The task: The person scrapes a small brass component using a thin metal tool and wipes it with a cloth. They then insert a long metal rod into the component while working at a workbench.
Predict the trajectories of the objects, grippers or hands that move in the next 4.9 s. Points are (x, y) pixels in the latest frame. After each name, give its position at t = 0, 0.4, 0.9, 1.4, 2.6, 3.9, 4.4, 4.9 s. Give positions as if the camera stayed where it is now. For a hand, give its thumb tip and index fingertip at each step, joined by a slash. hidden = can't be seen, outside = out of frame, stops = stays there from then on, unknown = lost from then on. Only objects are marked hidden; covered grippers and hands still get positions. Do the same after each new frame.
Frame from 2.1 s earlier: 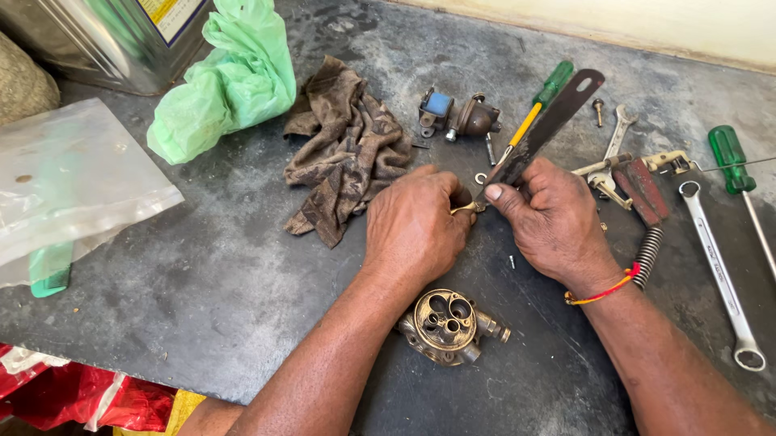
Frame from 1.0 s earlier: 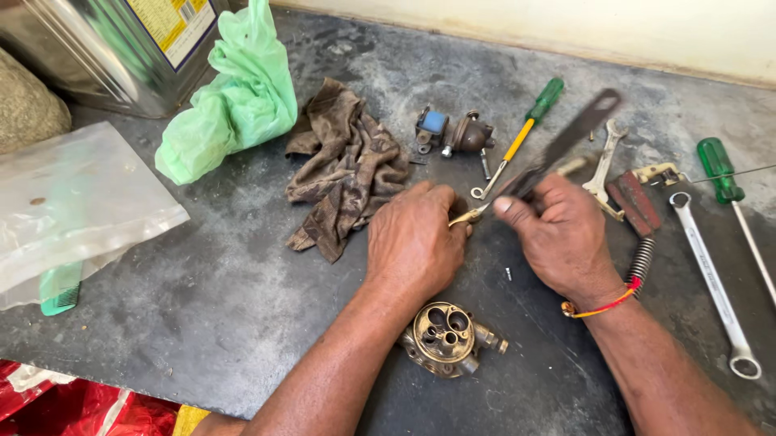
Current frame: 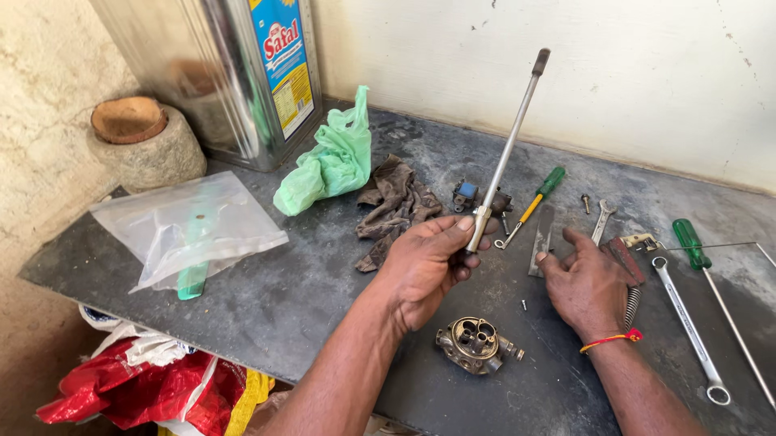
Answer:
long metal rod with brass end fitting: (509, 145) (514, 163) (494, 149) (462, 155) (452, 172) (430, 194) (427, 189) (442, 193)
flat hacksaw blade scraper: (542, 240) (538, 240) (539, 239) (539, 238) (542, 220) stops
dirty brown-grey cloth: (393, 206) (393, 206) (393, 206) (393, 206) (496, 241) (512, 253) (495, 241) (512, 252)
left hand: (472, 219)/(493, 227) (483, 220)/(498, 212) (492, 223)/(500, 221) (455, 224)/(468, 208) (480, 207)/(475, 205) (490, 219)/(489, 224) (484, 224)/(487, 218) (495, 223)/(493, 218)
right hand: (540, 258)/(569, 235) (534, 260)/(549, 244) (534, 261)/(547, 247) (537, 258)/(548, 245) (511, 256)/(536, 264) (505, 251)/(518, 233) (499, 256)/(504, 230) (510, 236)/(518, 238)

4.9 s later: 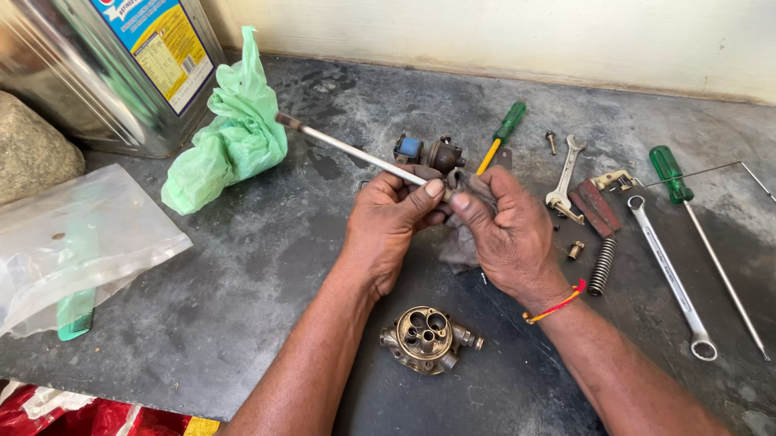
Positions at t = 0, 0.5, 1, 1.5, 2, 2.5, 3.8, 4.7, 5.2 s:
long metal rod with brass end fitting: (366, 156) (367, 116) (487, 99) (533, 102) (497, 97) (515, 114) (537, 167) (543, 174) (470, 221)
dirty brown-grey cloth: (462, 216) (458, 230) (477, 201) (483, 201) (466, 202) (481, 194) (540, 193) (552, 203) (594, 224)
left hand: (435, 185)/(435, 178) (426, 174)/(432, 170) (444, 203)/(435, 156) (474, 214)/(457, 167) (464, 210)/(438, 156) (477, 220)/(470, 166) (458, 235)/(449, 219) (451, 229)/(443, 224) (398, 237)/(389, 241)
right hand: (455, 198)/(467, 197) (459, 205)/(463, 209) (506, 175)/(470, 175) (480, 188)/(476, 185) (474, 188)/(459, 191) (508, 167)/(483, 187) (582, 134)/(584, 126) (578, 139)/(588, 140) (585, 167)/(617, 178)

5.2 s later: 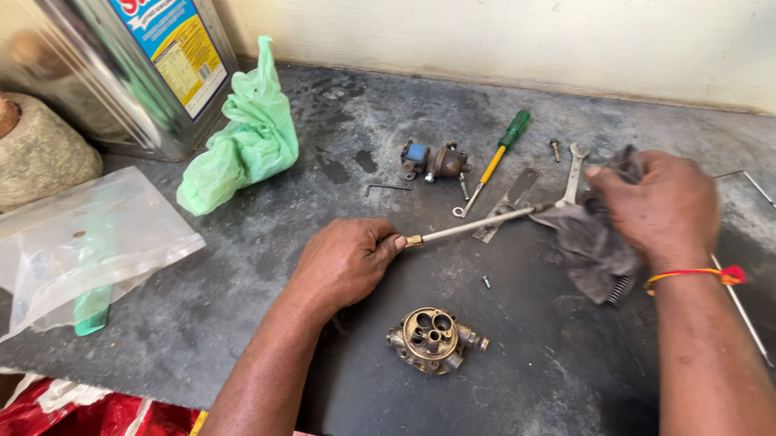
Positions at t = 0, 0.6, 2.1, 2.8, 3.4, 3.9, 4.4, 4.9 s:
long metal rod with brass end fitting: (475, 225) (427, 236) (423, 237) (389, 238) (413, 232) (394, 220) (386, 228) (461, 213)
dirty brown-grey cloth: (598, 230) (608, 212) stops
left hand: (405, 240)/(396, 244) (355, 238)/(345, 243) (342, 254)/(342, 235) (335, 250)/(336, 238) (338, 246)/(342, 235) (337, 239)/(339, 231) (339, 226)/(338, 224) (407, 179)/(421, 185)
right hand: (589, 175)/(621, 186) (450, 239)/(446, 212) (478, 163)/(472, 139) (316, 73)/(316, 84) (352, 23)/(351, 22) (326, 70)/(335, 80) (389, 237)/(393, 224) (460, 228)/(468, 201)

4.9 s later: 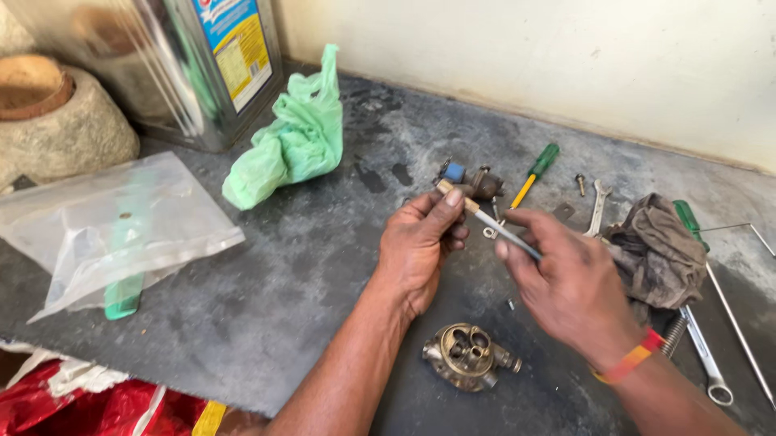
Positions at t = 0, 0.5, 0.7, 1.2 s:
long metal rod with brass end fitting: (503, 233) (506, 238) (492, 233) (490, 243)
left hand: (455, 195)/(464, 201) (459, 192)/(464, 205) (447, 179)/(466, 190) (448, 183)/(442, 194)
right hand: (502, 247)/(509, 222) (546, 280)/(555, 272) (533, 275)/(512, 288) (535, 284)/(518, 284)

